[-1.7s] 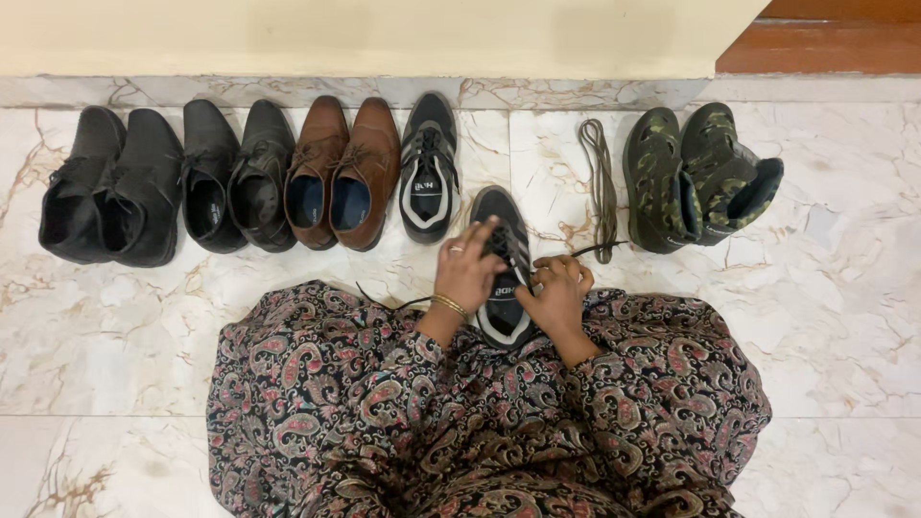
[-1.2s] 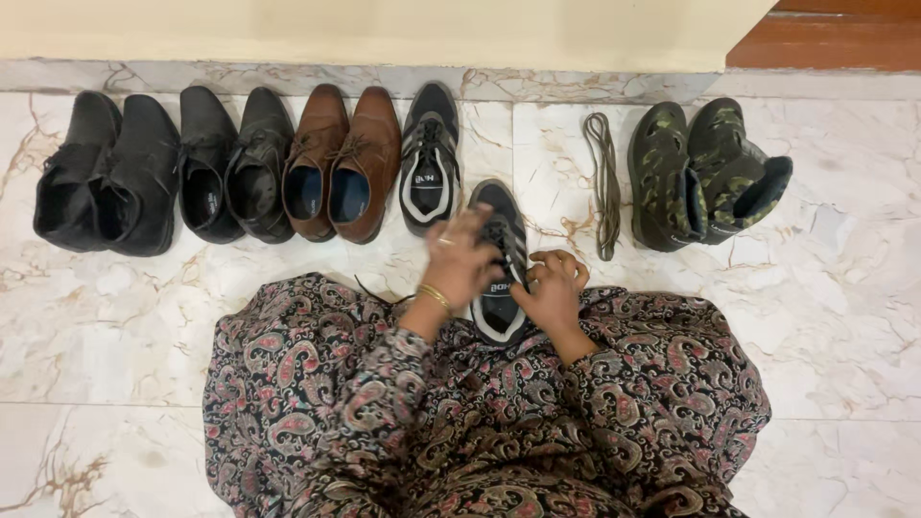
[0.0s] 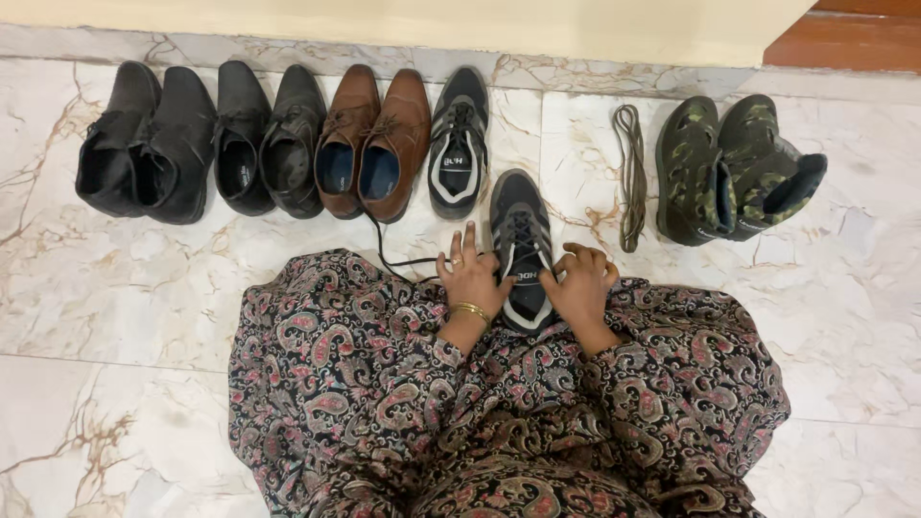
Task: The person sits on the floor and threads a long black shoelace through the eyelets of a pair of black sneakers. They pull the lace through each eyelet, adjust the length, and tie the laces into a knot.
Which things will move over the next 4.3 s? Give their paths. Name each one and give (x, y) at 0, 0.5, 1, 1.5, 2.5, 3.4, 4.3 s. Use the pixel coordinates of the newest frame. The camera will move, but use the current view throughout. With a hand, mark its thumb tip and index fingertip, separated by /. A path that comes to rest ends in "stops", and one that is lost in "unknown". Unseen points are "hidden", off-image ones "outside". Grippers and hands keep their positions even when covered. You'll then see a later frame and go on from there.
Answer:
black and grey sneaker: (522, 250) (524, 257) (531, 263) (534, 260) (525, 265) (507, 267) (531, 272)
black shoelace: (518, 237) (523, 241) (512, 246) (551, 248) (536, 253) (501, 245) (534, 251)
left hand: (513, 285)/(496, 270) (509, 282)/(494, 251) (507, 272)/(495, 266) (502, 271)/(491, 269) (501, 284)/(490, 283) (475, 240)/(472, 231) (529, 271)/(528, 264)
right hand: (545, 273)/(558, 276) (529, 260)/(531, 255) (527, 268)/(539, 259) (642, 242)/(638, 241) (629, 266)/(636, 264) (533, 285)/(548, 291) (535, 289)/(547, 289)

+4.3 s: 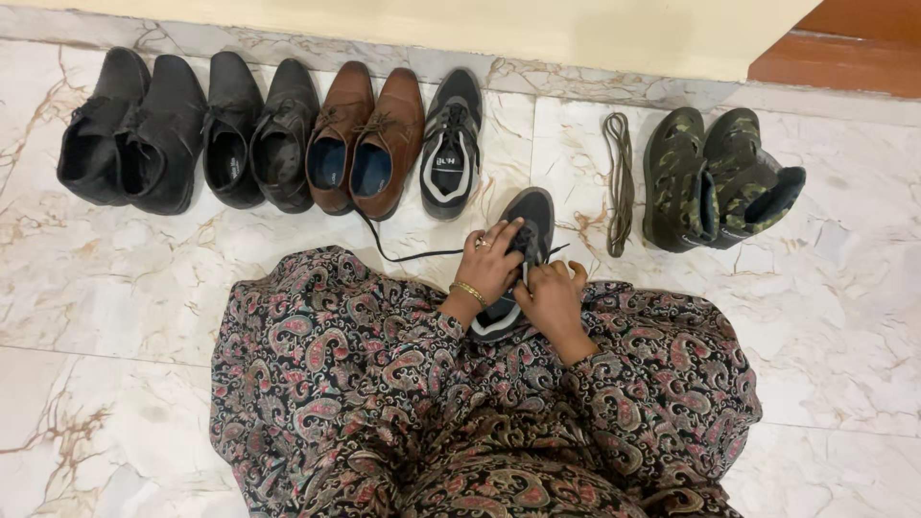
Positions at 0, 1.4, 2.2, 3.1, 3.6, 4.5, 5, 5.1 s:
black shoelace: (521, 248) (478, 251) (508, 256) (549, 259) (508, 236) (521, 244) (503, 243) (498, 247)
left hand: (516, 267)/(515, 260) (441, 221)/(437, 220) (504, 291)/(492, 259) (484, 261)/(473, 263) (491, 264)/(478, 266) (478, 244)/(484, 236) (468, 248)/(464, 246) (450, 265)/(449, 262)
right hand: (520, 285)/(533, 285) (524, 288)/(536, 292) (516, 286)/(524, 264) (702, 273)/(682, 278) (504, 265)/(509, 250) (537, 262)/(562, 247) (521, 278)/(538, 285) (522, 277)/(539, 284)

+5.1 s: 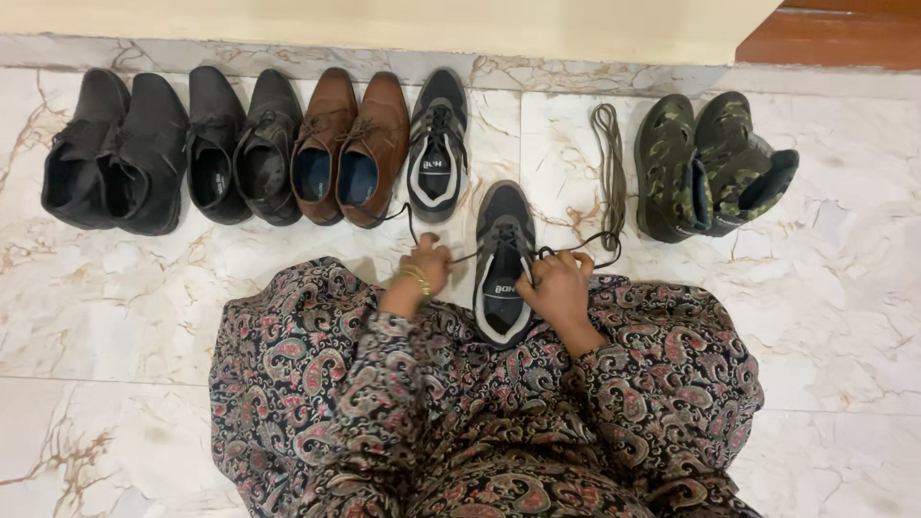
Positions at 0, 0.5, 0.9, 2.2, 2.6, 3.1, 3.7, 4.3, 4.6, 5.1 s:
black shoelace: (497, 246) (482, 247) (510, 238) (507, 237) (496, 235) (506, 237) (441, 252) (438, 243) (409, 239) (409, 239)
left hand: (449, 267)/(448, 264) (349, 231)/(337, 212) (512, 254)/(514, 250) (493, 237)/(489, 238) (479, 231)/(475, 216) (496, 243)/(498, 243) (507, 255)/(504, 241) (375, 190)/(375, 193) (498, 256)/(472, 233) (476, 254)/(466, 253)

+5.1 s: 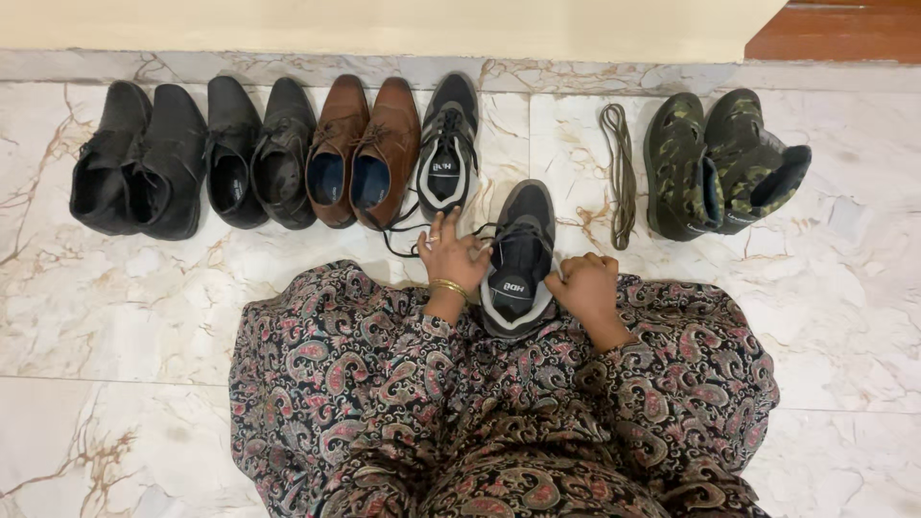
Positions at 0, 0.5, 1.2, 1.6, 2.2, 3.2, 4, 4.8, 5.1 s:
black and grey sneaker: (520, 260) (511, 267) (507, 264) (503, 270) (511, 267) (519, 262) (517, 267) (521, 266) (532, 270)
black shoelace: (417, 242) (444, 249) (489, 232) (459, 237) (502, 237) (552, 238) (524, 238) (490, 245) (471, 252)
left hand: (488, 254)/(478, 254) (498, 260)/(488, 252) (481, 254)/(480, 247) (489, 259)/(487, 248) (493, 258)/(488, 249) (505, 248)/(503, 235) (508, 242)/(505, 234) (471, 231)/(469, 226) (526, 248)/(525, 240)
right hand: (550, 275)/(567, 283) (504, 263)/(512, 241) (585, 239)/(588, 243) (505, 258)/(514, 245) (614, 239)/(630, 230) (591, 249)/(606, 239) (545, 267)/(556, 276) stops

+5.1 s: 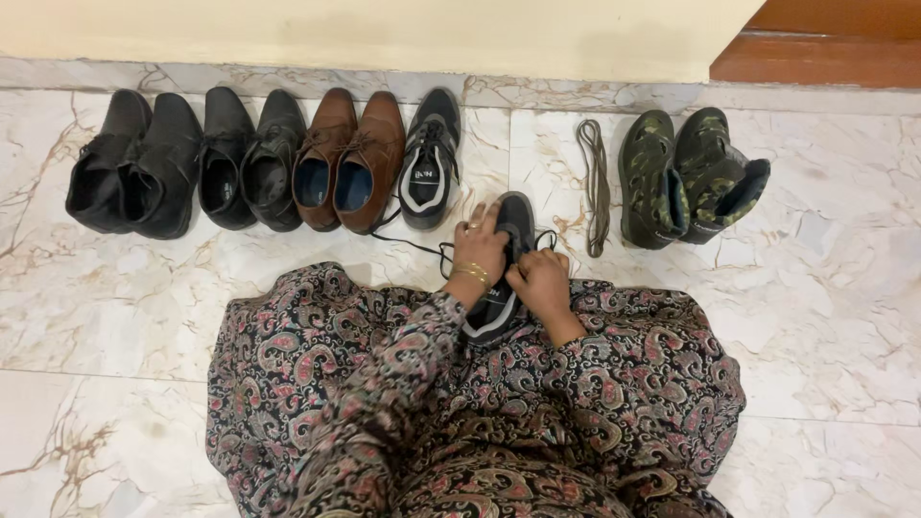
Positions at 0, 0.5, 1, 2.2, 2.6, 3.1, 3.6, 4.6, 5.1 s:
black and grey sneaker: (502, 273) (493, 269) (495, 270) (485, 272) (483, 279) (481, 276) (481, 276) (478, 271) (476, 266)
black shoelace: (445, 255) (446, 244) (432, 244) (441, 244) (411, 257) (410, 252) (411, 251) (416, 252) (531, 237)
left hand: (498, 253)/(498, 245) (407, 230)/(400, 218) (498, 256)/(498, 244) (451, 248)/(408, 206) (469, 273)/(476, 240) (463, 268)/(472, 244) (462, 267)/(474, 246) (456, 260)/(463, 239) (449, 259)/(458, 240)
right hand: (512, 270)/(524, 277) (512, 270)/(525, 280) (508, 273)/(520, 277) (503, 274)/(518, 282) (505, 244)/(511, 239) (508, 248)/(512, 247) (500, 246)/(507, 243) (511, 246)/(518, 244) (696, 246)/(685, 246)

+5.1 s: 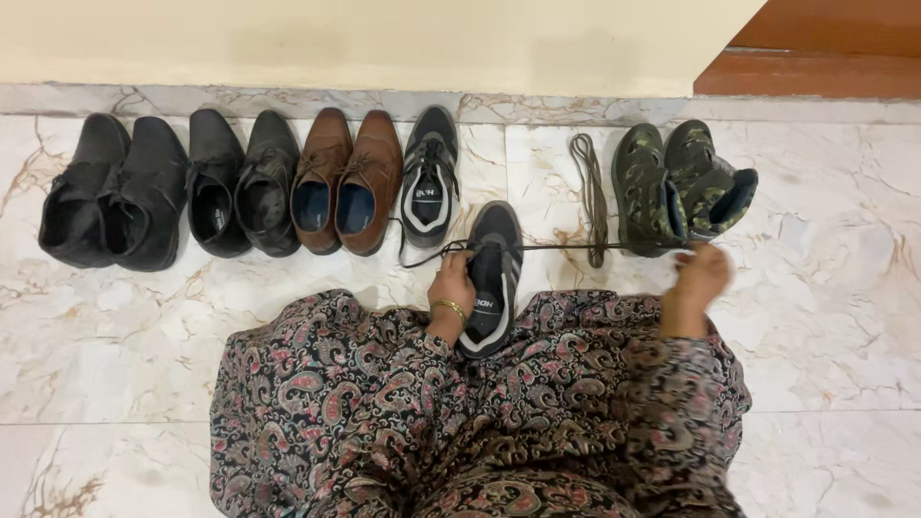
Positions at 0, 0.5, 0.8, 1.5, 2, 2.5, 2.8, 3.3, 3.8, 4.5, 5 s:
black and grey sneaker: (491, 279) (487, 280) (488, 280) (487, 279) (484, 278) (486, 276) (480, 271) (557, 200) (581, 184) (582, 210) (582, 210)
black shoelace: (540, 248) (677, 266) (554, 260) (559, 265) (564, 269) (559, 264) (635, 277) (629, 268) (628, 265) (558, 251) (516, 297)
left hand: (464, 274)/(472, 255) (461, 274)/(472, 249) (471, 269)/(468, 247) (462, 274)/(462, 249) (460, 277)/(471, 247) (463, 280)/(476, 248) (460, 274)/(470, 243) (537, 196)/(547, 170) (568, 180)/(576, 156) (581, 206)/(577, 208) (466, 226)/(474, 246)
right hand: (703, 249)/(693, 250) outside/(920, 254) (596, 242)/(595, 238) (559, 248)/(571, 246) (509, 250)/(514, 238) (582, 257)/(595, 254) (705, 262)/(709, 266) (660, 239)/(663, 240) (656, 239)/(657, 242) (607, 203)/(601, 200) (574, 231)/(571, 238)

